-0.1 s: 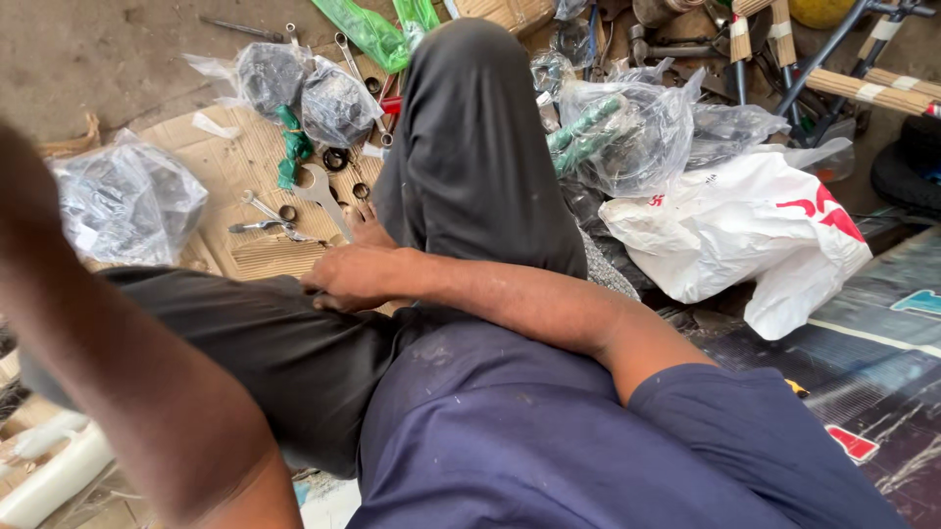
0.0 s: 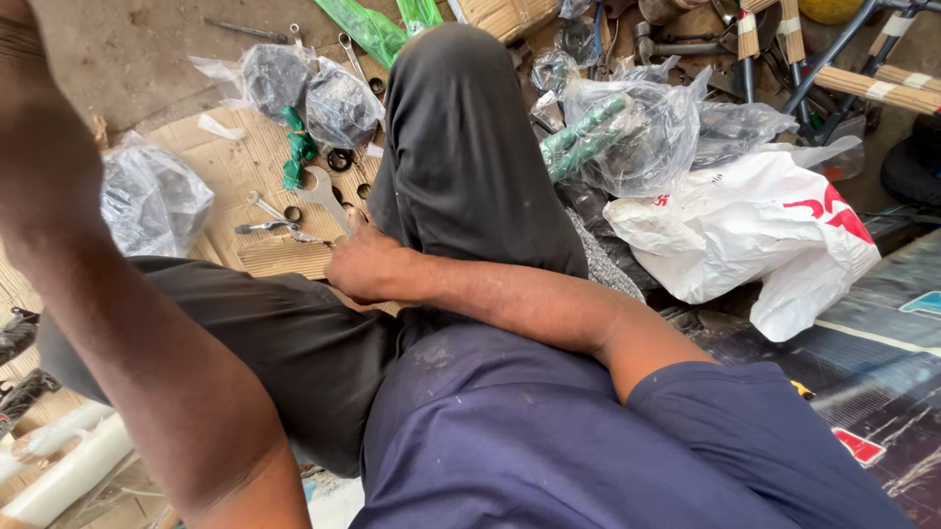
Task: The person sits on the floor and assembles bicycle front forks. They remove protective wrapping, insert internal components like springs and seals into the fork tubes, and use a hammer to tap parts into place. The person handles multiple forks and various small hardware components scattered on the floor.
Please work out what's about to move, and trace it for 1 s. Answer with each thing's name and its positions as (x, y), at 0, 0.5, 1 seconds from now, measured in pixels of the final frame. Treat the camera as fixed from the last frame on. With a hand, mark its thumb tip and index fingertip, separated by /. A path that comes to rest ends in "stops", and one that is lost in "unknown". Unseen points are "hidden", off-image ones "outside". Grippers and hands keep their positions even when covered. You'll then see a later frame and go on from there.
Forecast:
left hand: (7, 40)/(37, 24) (2, 28)/outside (121, 117)/(114, 97)
right hand: (341, 282)/(348, 280) (355, 289)/(351, 282) (383, 258)/(371, 241)

